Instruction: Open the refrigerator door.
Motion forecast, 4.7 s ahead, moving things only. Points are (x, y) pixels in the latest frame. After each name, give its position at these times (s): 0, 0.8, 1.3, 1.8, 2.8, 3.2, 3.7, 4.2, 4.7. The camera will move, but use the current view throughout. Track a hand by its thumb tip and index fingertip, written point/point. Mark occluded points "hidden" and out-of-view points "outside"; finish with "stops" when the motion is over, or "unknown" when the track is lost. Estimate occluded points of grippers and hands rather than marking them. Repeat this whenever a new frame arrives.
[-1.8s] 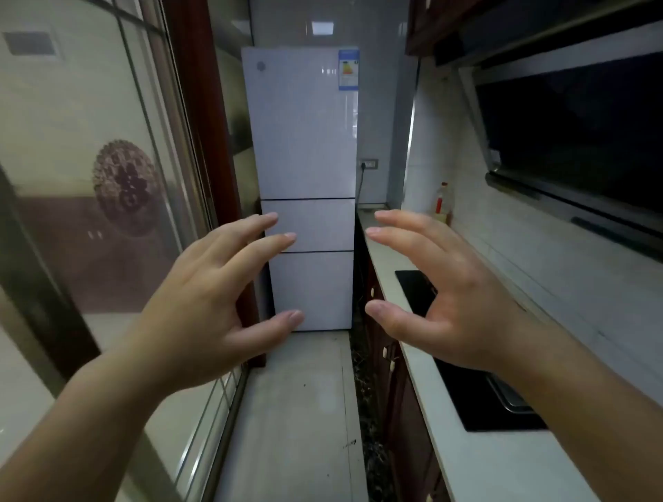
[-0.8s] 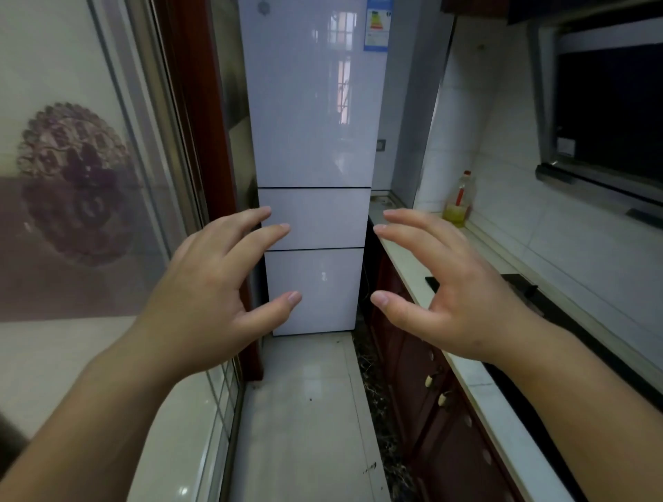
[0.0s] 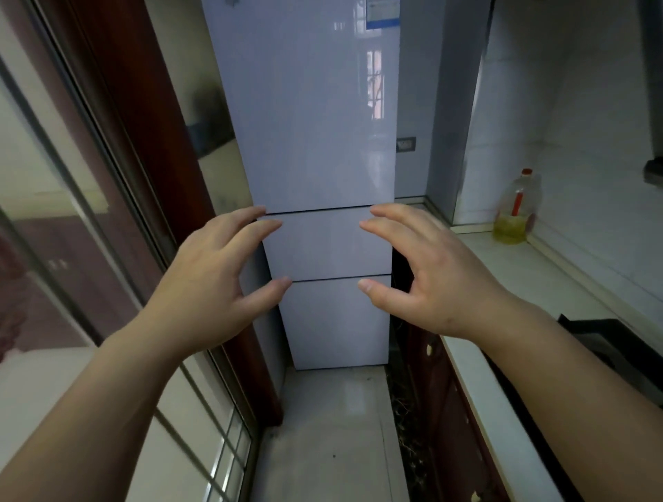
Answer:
left hand: (287, 278)/(277, 223) (274, 203)/(273, 179) (261, 185)/(260, 165) (275, 180)/(263, 156) (273, 151)/(236, 141) (271, 154)/(236, 143) (266, 161)/(234, 152) (261, 160)/(235, 152) (265, 154)/(235, 144)
right hand: (363, 280)/(361, 223) (305, 200)/(307, 171) (277, 179)/(280, 157) (282, 168)/(281, 151) (272, 157)/(269, 145) (265, 160)/(261, 147) (258, 158)/(256, 146) stops

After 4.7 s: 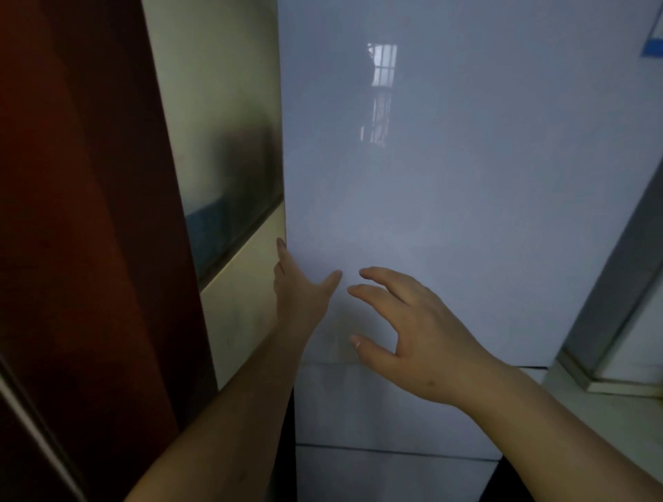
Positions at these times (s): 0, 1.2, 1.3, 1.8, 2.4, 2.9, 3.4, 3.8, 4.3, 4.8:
white upper refrigerator door: (456, 176) (527, 195) (545, 204) outside outside outside outside outside outside outside
left hand: (347, 269)/(287, 237) (423, 453)/(339, 378) (446, 490)/(358, 393) outside outside outside outside outside outside unknown
right hand: (352, 338)/(347, 288) outside/(396, 386) outside/(427, 427) unknown

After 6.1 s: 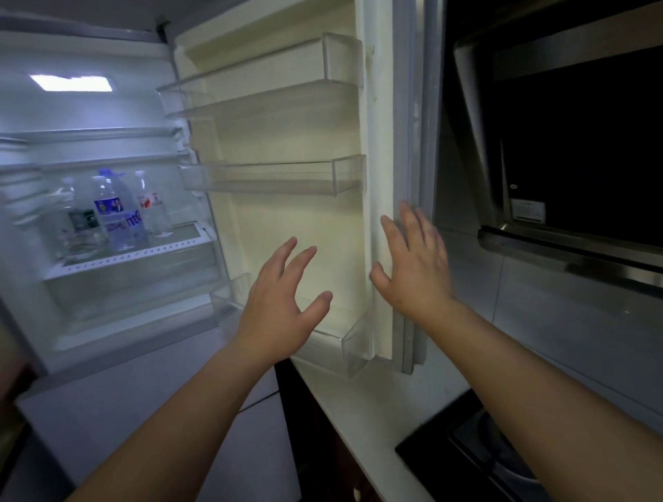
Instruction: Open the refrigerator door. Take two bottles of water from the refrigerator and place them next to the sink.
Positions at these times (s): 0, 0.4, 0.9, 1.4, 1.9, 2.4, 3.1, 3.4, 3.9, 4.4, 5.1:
white upper refrigerator door: (295, 181) (312, 200) stops
left hand: (329, 292)/(314, 246) (260, 297)/(247, 253) (136, 301)/(131, 266) (53, 298)/(50, 268) (71, 271)/(53, 248) (78, 247)/(62, 231) (108, 226)/(98, 220) (115, 225)/(100, 214) (130, 226)/(116, 218) (130, 221)/(115, 215) (123, 226)/(110, 220)
right hand: (374, 262)/(386, 213) (290, 275)/(296, 228) (175, 288)/(183, 248) (84, 292)/(104, 256) (98, 255)/(107, 228) (105, 244)/(108, 220) (116, 229)/(126, 215) (130, 222)/(142, 209) (141, 216)/(161, 202) (143, 218)/(156, 207) (138, 223)/(150, 211)

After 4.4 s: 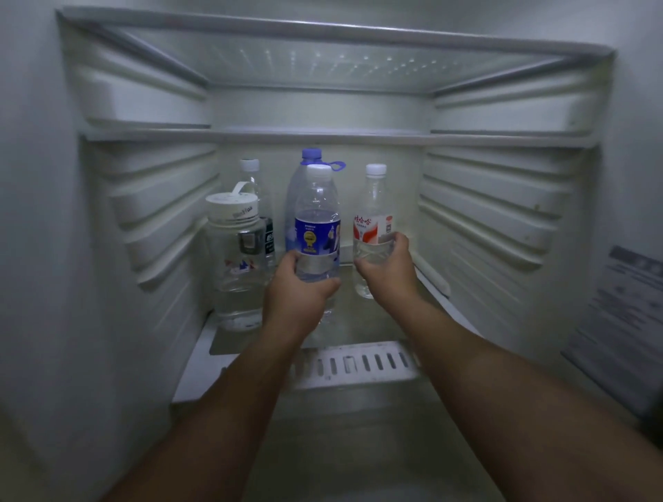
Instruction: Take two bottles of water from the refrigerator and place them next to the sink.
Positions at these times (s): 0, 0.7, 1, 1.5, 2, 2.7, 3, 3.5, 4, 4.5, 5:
water bottle with blue label and white cap: (317, 241) (325, 265) (342, 273) (366, 343) outside hidden hidden hidden hidden hidden hidden
water bottle with red-and-white label and white cap: (374, 232) (390, 257) (415, 265) (503, 330) outside hidden hidden hidden hidden hidden hidden
left hand: (343, 277)/(317, 255) (350, 313)/(321, 284) (372, 329)/(345, 297) (419, 444)/(382, 382) outside unknown
right hand: (353, 259)/(379, 240) (367, 295)/(397, 272) (382, 314)/(423, 284) (455, 398)/(515, 335) outside unknown

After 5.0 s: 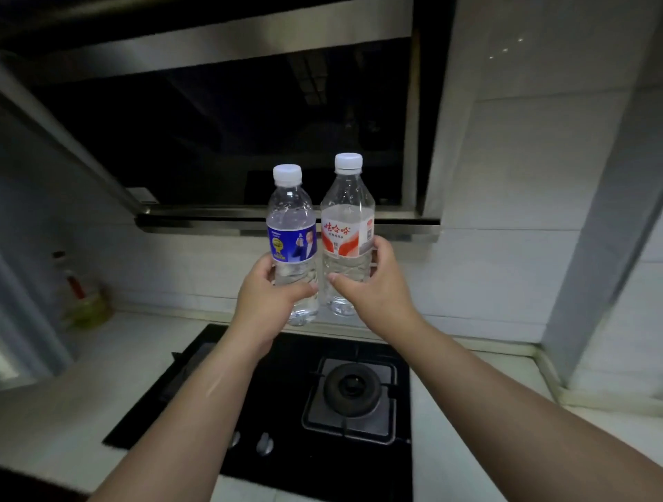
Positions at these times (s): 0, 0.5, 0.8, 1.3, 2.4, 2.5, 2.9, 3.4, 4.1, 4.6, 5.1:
water bottle with blue label and white cap: (293, 246) (376, 245) (430, 244) (569, 265) hidden hidden hidden hidden hidden hidden hidden
water bottle with red-and-white label and white cap: (347, 236) (425, 248) (484, 247) (661, 287) hidden hidden hidden hidden hidden hidden hidden
left hand: (319, 288)/(303, 258) (392, 287)/(383, 260) (441, 287)/(434, 259) (572, 314)/(573, 280) unknown
right hand: (328, 277)/(357, 240) (408, 284)/(436, 251) (455, 278)/(493, 250) (599, 314)/outside unknown

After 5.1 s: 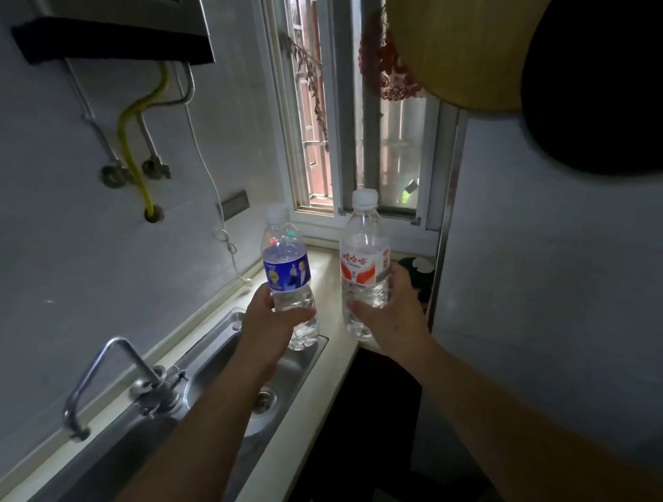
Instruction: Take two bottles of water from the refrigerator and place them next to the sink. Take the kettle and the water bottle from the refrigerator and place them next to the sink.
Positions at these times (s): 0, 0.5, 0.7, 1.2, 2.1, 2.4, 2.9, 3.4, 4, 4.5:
water bottle with blue label and white cap: (288, 277) (255, 249) (252, 246) (249, 253) (263, 269) (264, 269) (265, 273) (262, 262) stops
water bottle with red-and-white label and white cap: (365, 266) (313, 243) (303, 237) (290, 247) (292, 260) (291, 261) (290, 266) (286, 257) stops
left hand: (310, 316)/(296, 286) (282, 269)/(263, 255) (275, 267)/(259, 255) (269, 273)/(253, 265) (276, 285)/(262, 280) (278, 282)/(264, 278) (279, 290)/(262, 284) (265, 283)/(249, 275) (225, 257)/(209, 241) (174, 264)/(138, 247)
right hand: (347, 303)/(374, 269) (302, 271)/(320, 246) (295, 263)/(311, 241) (286, 272)/(298, 251) (289, 280)/(299, 268) (288, 280)/(297, 268) (288, 287)/(295, 272) (289, 279)/(297, 269) (244, 254)/(246, 234) (203, 256)/(194, 231)

